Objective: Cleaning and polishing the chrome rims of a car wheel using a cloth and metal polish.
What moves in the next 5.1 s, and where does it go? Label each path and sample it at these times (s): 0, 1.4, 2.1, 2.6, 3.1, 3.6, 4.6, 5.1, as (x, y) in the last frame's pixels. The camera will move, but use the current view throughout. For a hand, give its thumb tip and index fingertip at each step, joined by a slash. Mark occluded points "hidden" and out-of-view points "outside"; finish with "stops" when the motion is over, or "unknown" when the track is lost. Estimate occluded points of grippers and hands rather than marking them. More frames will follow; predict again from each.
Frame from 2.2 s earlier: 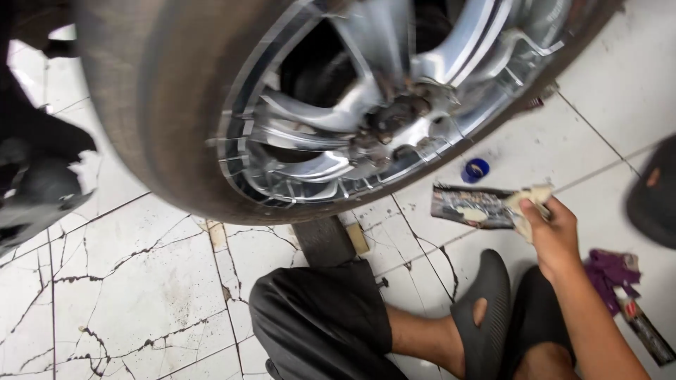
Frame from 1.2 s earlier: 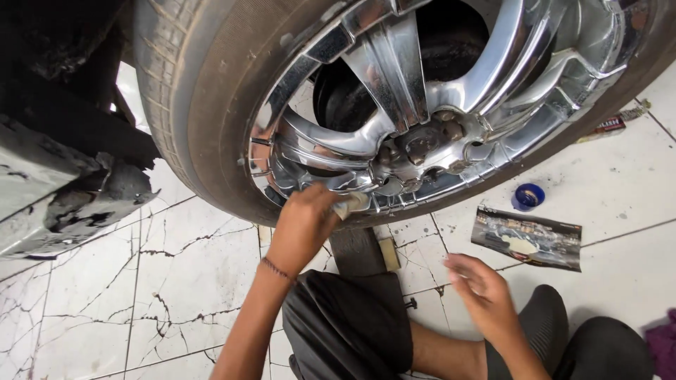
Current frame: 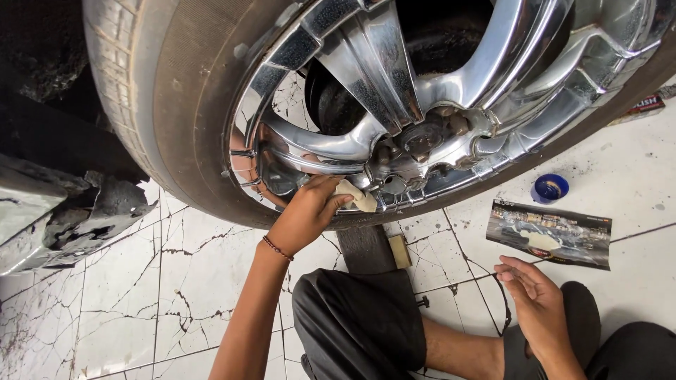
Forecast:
small cream polishing cloth: (356, 195) (372, 174) (364, 173) (373, 170) (364, 173) (362, 184) (369, 176) (363, 179)
left hand: (352, 198)/(346, 183) (376, 182)/(355, 172) (367, 180)/(347, 164) (372, 181)/(352, 166) (369, 181)/(352, 164) (360, 185)/(350, 162) (373, 186)/(354, 163) (369, 185)/(354, 164)
right hand: (505, 277)/(501, 262) (481, 275)/(477, 263) (480, 278)/(476, 265) (478, 284)/(474, 270) (474, 283)/(470, 268) (473, 285)/(468, 271) (463, 288)/(460, 277) (463, 290)/(459, 277)

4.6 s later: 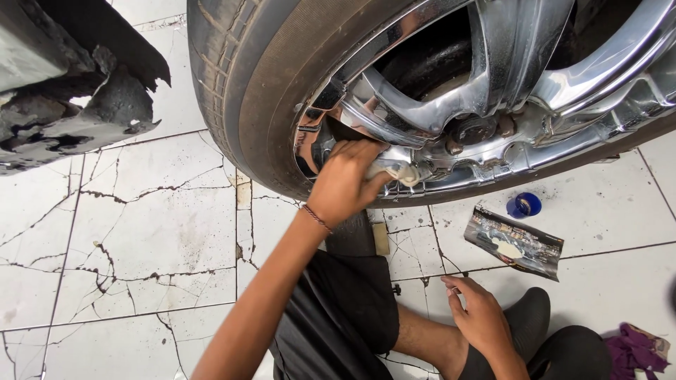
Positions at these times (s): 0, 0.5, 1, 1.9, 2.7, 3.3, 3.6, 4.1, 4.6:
small cream polishing cloth: (395, 169) (389, 171) (390, 170) (385, 175) (421, 277) (397, 163) (401, 164) (360, 157) (483, 293)
left hand: (397, 180)/(381, 153) (396, 178)/(382, 153) (393, 177)/(383, 147) (384, 179)/(386, 147) (406, 282)/(401, 273) (385, 157)/(375, 129) (401, 166)/(386, 149) (354, 159)/(350, 140) (464, 287)/(464, 279)
right hand: (448, 291)/(444, 279) (447, 292)/(443, 280) (447, 294)/(441, 281) (448, 296)/(443, 282) (426, 288)/(418, 273) (438, 287)/(429, 278) (436, 287)/(427, 278) (429, 287)/(420, 278) (443, 277)/(437, 267)

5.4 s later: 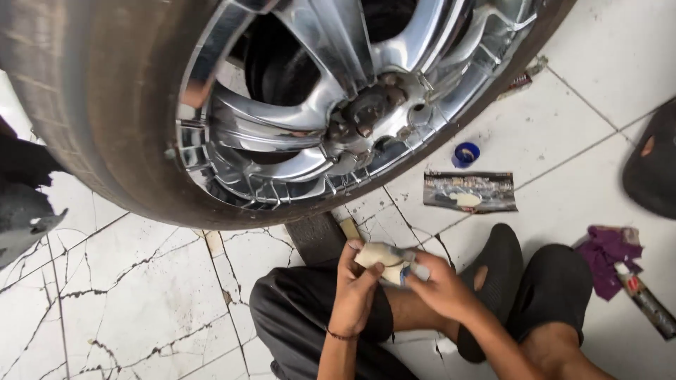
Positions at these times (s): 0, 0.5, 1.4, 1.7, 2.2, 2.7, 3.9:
small cream polishing cloth: (387, 263) (450, 253) (456, 228) (460, 226) (454, 234) (471, 213) (515, 212)
left hand: (381, 262)/(371, 249) (439, 261)/(440, 260) (444, 239)/(429, 209) (445, 239)/(420, 205) (442, 247)/(441, 227) (427, 225)/(422, 217) (499, 214)/(496, 199)
right hand: (400, 272)/(395, 257) (467, 237)/(457, 218) (466, 231)/(466, 182) (474, 228)/(471, 187) (462, 243)/(450, 217) (471, 217)/(468, 209) (519, 202)/(519, 204)

